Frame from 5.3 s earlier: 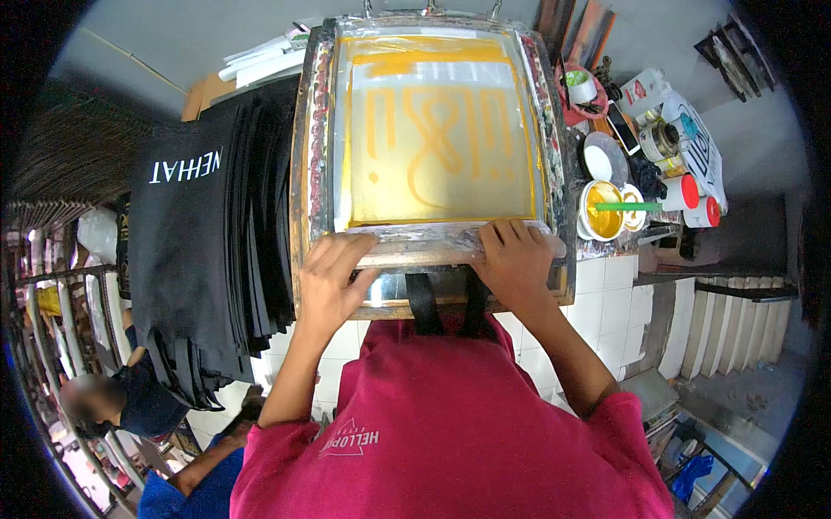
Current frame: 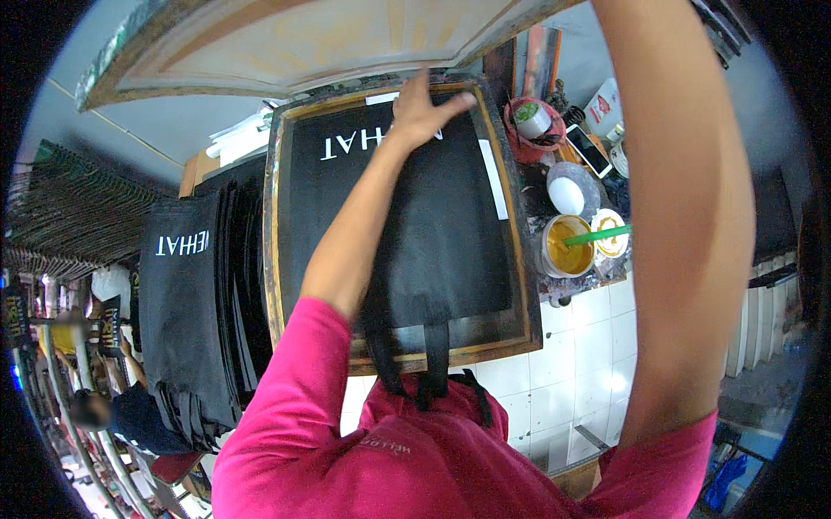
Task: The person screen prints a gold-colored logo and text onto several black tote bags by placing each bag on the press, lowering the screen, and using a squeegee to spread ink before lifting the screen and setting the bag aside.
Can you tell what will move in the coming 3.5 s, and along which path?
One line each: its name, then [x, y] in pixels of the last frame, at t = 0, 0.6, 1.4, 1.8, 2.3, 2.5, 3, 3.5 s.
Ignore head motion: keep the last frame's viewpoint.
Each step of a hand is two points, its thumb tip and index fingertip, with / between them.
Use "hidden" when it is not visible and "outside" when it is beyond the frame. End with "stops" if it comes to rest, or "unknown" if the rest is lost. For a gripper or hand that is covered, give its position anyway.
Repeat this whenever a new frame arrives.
wooden squeegee: hidden [386, 266] [365, 143] [363, 106] [355, 166] [359, 200] [376, 315] [359, 312]
hinged printing screen with yellow ink: [325, 32] [385, 197] [388, 207] [382, 206] [382, 206] [382, 206] [382, 206] [370, 183]
black tote bag: [403, 221] [390, 339] stops
left hand: [477, 102]/[424, 67] [348, 335]/[358, 340] [345, 353]/[360, 344] [330, 325]/[349, 317] [320, 183]/[311, 167] [320, 218]/[311, 199] [331, 335]/[321, 308] [308, 331]/[194, 309]
right hand: outside [411, 270]/[425, 253] [396, 152]/[406, 129] [382, 125]/[404, 99] [385, 179]/[413, 151] [390, 210]/[419, 183] [427, 312]/[432, 295] [436, 282]/[428, 261]

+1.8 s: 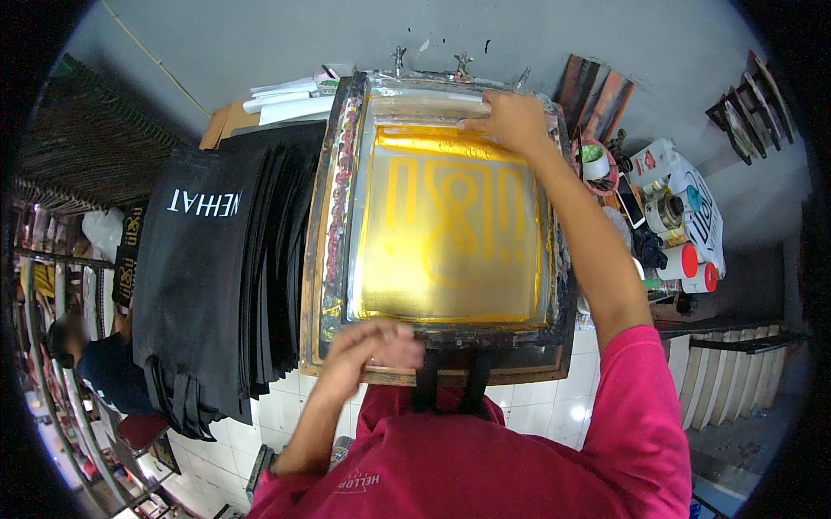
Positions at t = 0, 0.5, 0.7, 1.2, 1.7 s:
wooden squeegee: [448, 104] [435, 166] [434, 204] [431, 328] [449, 334]
hinged printing screen with yellow ink: [452, 208] [452, 208] [452, 208] [452, 208] [465, 193]
left hand: [385, 333]/[406, 327] [395, 175]/[387, 154] [391, 213]/[384, 190] [377, 341]/[375, 313] [366, 340]/[244, 305]
right hand: [465, 130]/[490, 109] [461, 187]/[494, 166] [462, 222]/[496, 201] [478, 331]/[490, 317] [530, 315]/[537, 297]

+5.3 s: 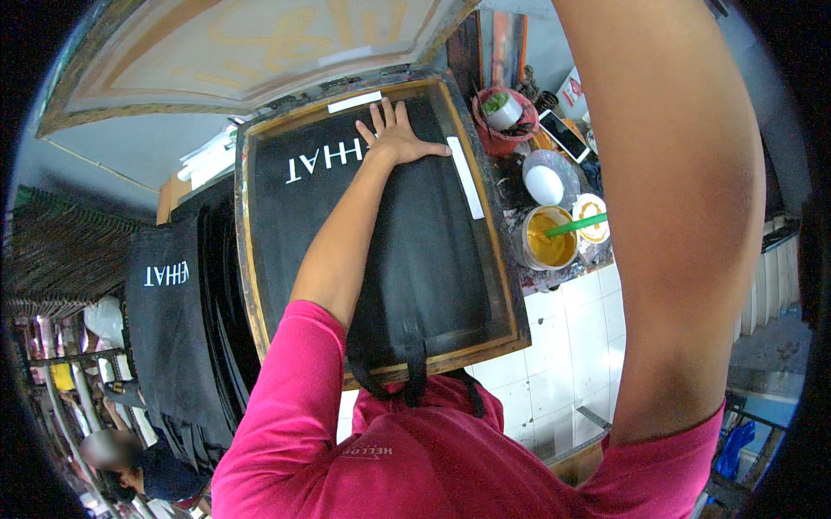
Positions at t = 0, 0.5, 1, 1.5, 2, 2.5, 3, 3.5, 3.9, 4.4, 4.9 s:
wooden squeegee: hidden hidden hidden [363, 285] [365, 320] [321, 112] [315, 128] [329, 186] [348, 281] [374, 320] [192, 84]
hinged printing screen with yellow ink: hidden hidden [265, 51] [357, 203] [361, 198] [370, 211] [356, 213] [356, 213] [356, 213] [356, 213] [268, 143]
black tote bag: [383, 234] [382, 233] [376, 238] [382, 351] stops
left hand: [449, 156]/[400, 102] [451, 150]/[397, 101] [416, 93]/[365, 72] [337, 353]/[350, 349] [341, 364]/[355, 352] [333, 367]/[359, 354] [272, 164]/[259, 136] [296, 207]/[286, 190] [307, 304]/[301, 286] [323, 352]/[258, 324] [192, 265]/[128, 257]

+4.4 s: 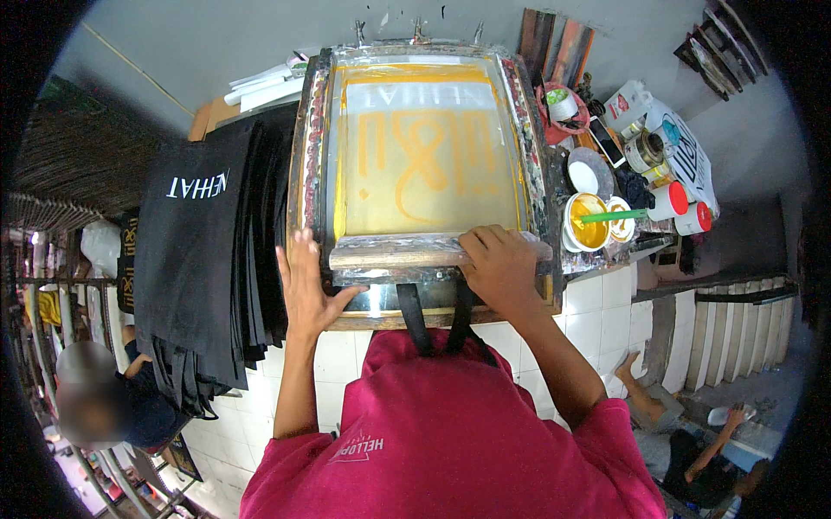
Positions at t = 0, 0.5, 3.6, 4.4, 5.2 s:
wooden squeegee: [428, 256] outside hidden hidden [425, 231]
hinged printing screen with yellow ink: [423, 156] [369, 64] hidden outside [421, 155]
black tote bag: [188, 253] [188, 253] [431, 195] [439, 179] [431, 287]
left hand: [359, 287]/[307, 237] [274, 142]/[190, 125] [507, 133]/[464, 79] [519, 82]/[475, 42] [389, 292]/[397, 286]
right hand: [465, 261]/[466, 245] outside unknown

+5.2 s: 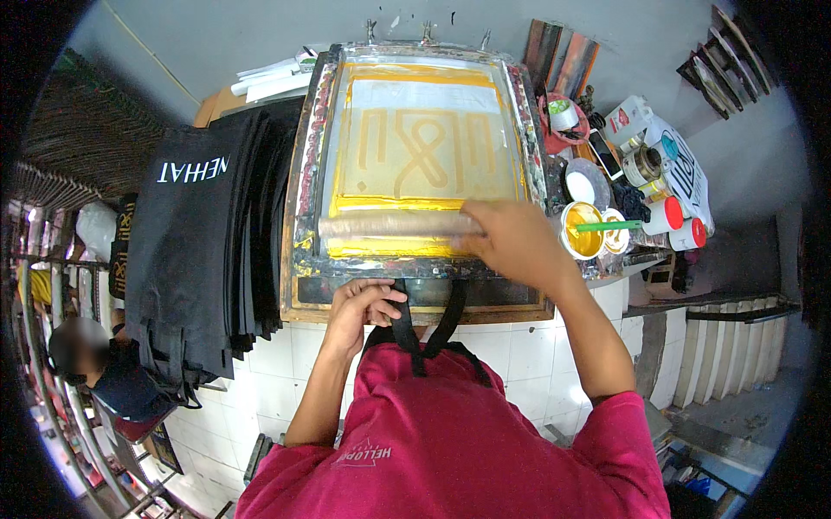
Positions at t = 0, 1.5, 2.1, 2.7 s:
wooden squeegee: [422, 227] [409, 111] [410, 230] [421, 257]
left hand: [382, 288]/[390, 283] [376, 119]/[367, 103] [360, 242]/[359, 218] [348, 277]/[272, 231]
right hand: [462, 245]/[476, 223] [434, 130]/[464, 111] [445, 239]/[473, 222] [477, 254]/[480, 234]

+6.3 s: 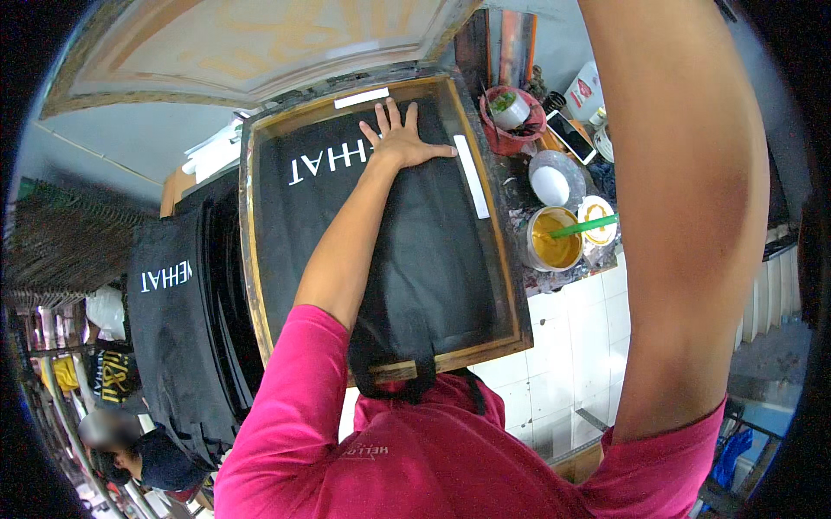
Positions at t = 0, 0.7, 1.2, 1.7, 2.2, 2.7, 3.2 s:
wooden squeegee: hidden hidden [260, 138] [362, 270] [354, 234] [338, 112] [331, 157]
hinged printing screen with yellow ink: hidden hidden [299, 189] [354, 209] [348, 206] [346, 214] [346, 214]
black tote bag: [387, 240] [383, 225] [382, 345] stops
left hand: [453, 157]/[408, 106] [458, 140]/[407, 93] [258, 303]/[290, 268] [350, 347]/[360, 340] [351, 355]/[364, 342] [330, 340]/[353, 333] [296, 178]/[283, 161]

